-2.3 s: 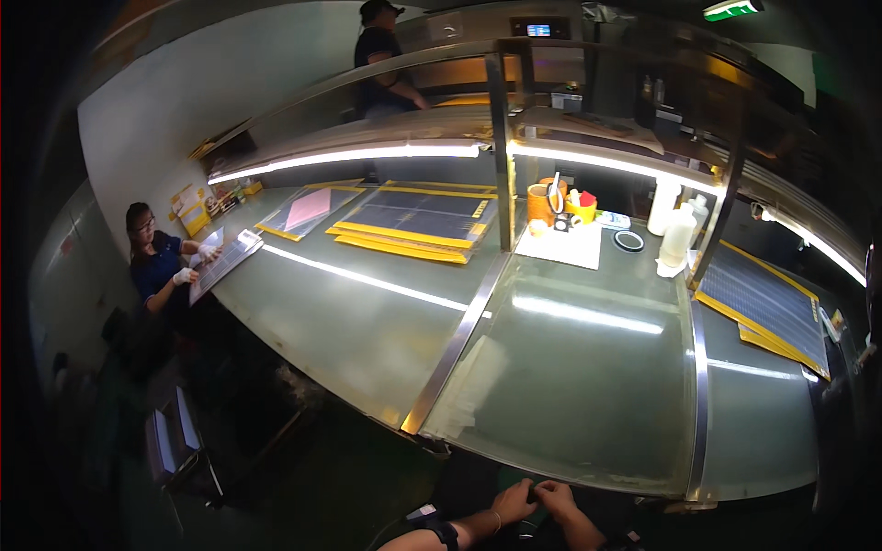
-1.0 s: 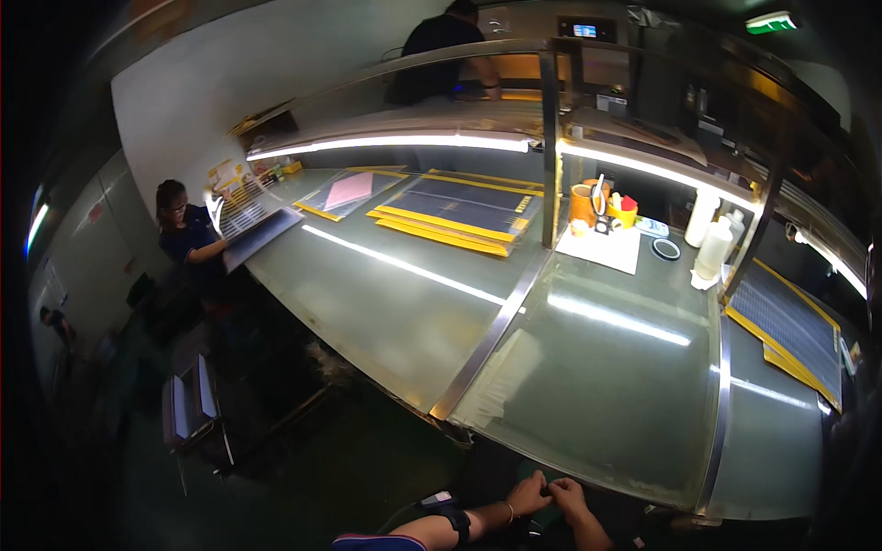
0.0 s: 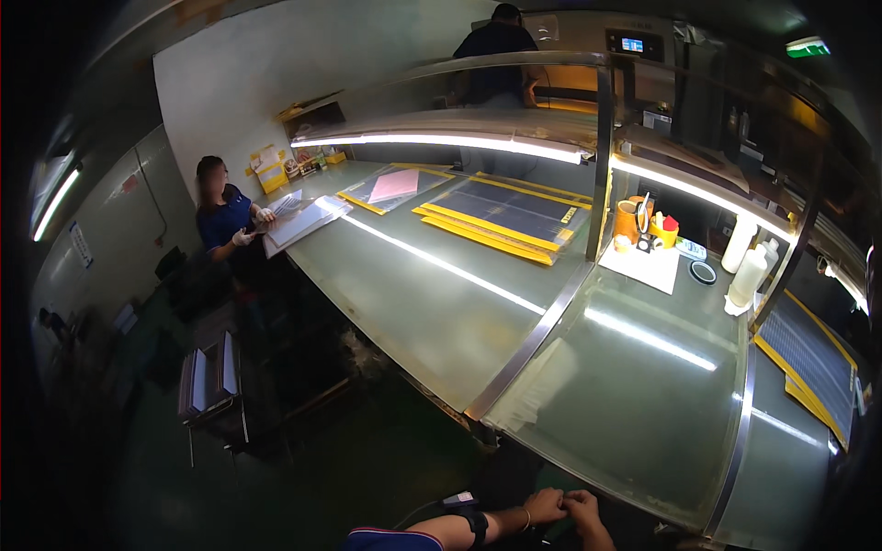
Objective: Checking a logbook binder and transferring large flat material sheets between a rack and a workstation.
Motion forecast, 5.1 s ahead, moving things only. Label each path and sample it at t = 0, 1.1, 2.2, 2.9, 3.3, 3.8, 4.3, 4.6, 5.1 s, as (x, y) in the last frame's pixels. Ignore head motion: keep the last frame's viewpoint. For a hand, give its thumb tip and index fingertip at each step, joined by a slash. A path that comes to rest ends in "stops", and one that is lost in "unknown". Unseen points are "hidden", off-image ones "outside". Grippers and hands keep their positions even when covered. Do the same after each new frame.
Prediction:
right hand: (563, 501)/(568, 496) (553, 500)/(552, 497) stops

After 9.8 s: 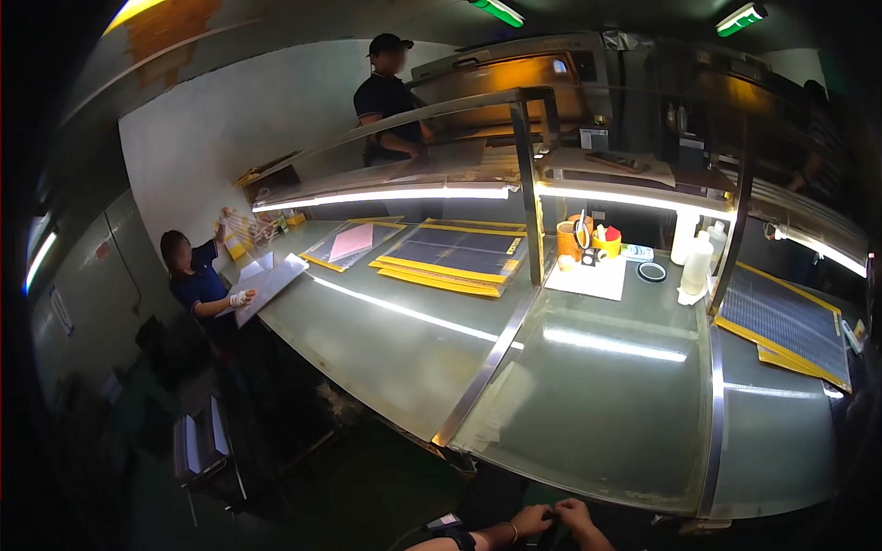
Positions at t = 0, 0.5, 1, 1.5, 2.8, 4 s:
clear film sleeve with yellow tape, holding a panel: hidden hidden hidden hidden (435, 168) (399, 371)
left hand: (552, 520)/(551, 511) (552, 521)/(550, 515) (548, 519)/(554, 494) (466, 439)/(446, 404) (446, 189)/(450, 175) (384, 458)/(392, 442)
right hand: (555, 509)/(556, 506) (556, 508)/(556, 508) (563, 511)/(566, 505) (663, 483)/(656, 470) (729, 459)/(745, 444) (733, 452)/(748, 440)

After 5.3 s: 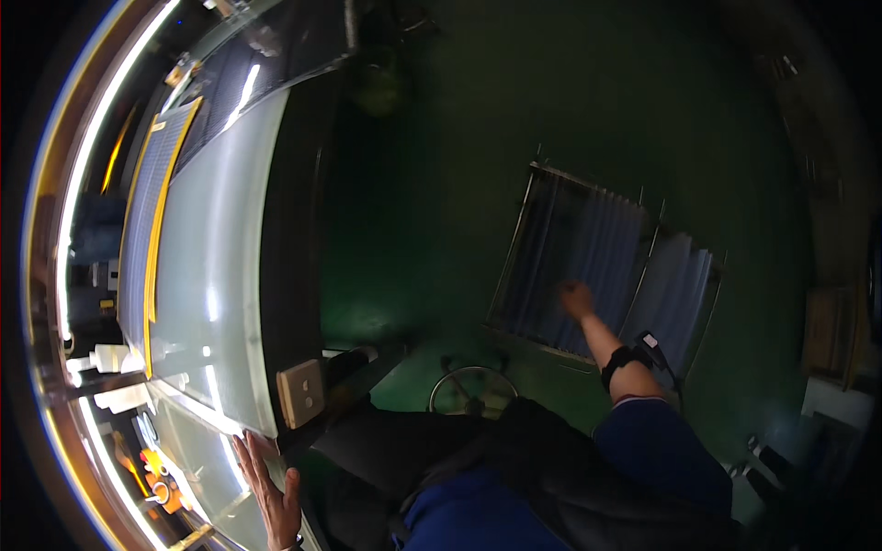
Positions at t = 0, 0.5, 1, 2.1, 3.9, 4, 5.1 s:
large glossy pale blue sheet: (568, 262) (569, 262) (576, 271) hidden (233, 513) (228, 514) outside
left hand: (295, 469)/(251, 436) (294, 436)/(238, 414) (314, 440)/(247, 414) outside outside outside outside
right hand: (561, 289)/(562, 283) (556, 283)/(572, 281) (574, 298)/(580, 293) (119, 370)/(122, 313) (255, 467)/(253, 480) (249, 473)/(248, 486) (148, 465)/(158, 473)

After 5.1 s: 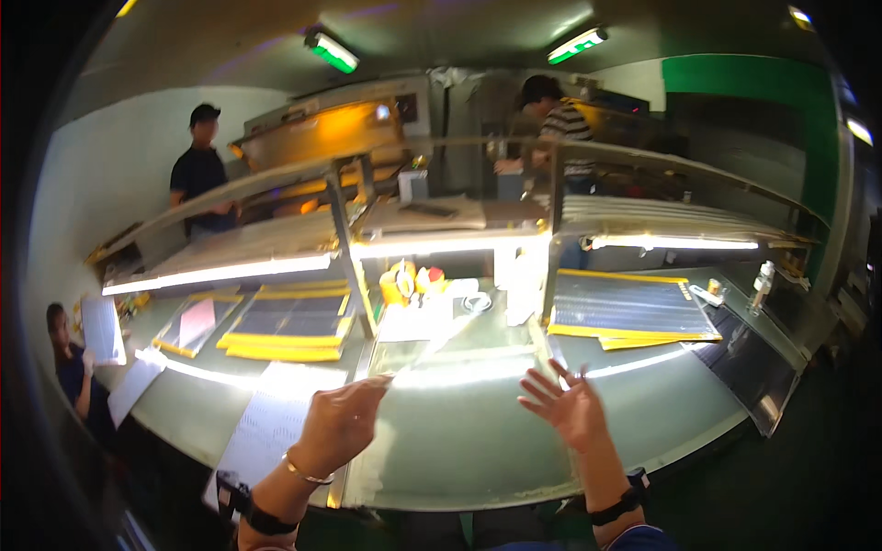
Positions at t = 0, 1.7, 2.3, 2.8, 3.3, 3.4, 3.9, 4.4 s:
clear film sleeve with yellow tape, holding a panel: (269, 430) (294, 449) (294, 462) (295, 457) (292, 454) (294, 453) (298, 450) (298, 445)
large glossy pale blue sheet: (448, 344) (444, 440) stops
left hand: (383, 402)/(389, 389) (335, 542)/(325, 523) outside/(323, 540) outside/(328, 544) outside outside/(327, 550) outside/(327, 548) outside
right hand: (586, 368)/(554, 363) (340, 453)/(329, 439) (345, 454)/(332, 436) (344, 453)/(332, 431) (350, 455)/(339, 435) (351, 455)/(339, 433) (352, 453)/(343, 432) (345, 458)/(335, 439)

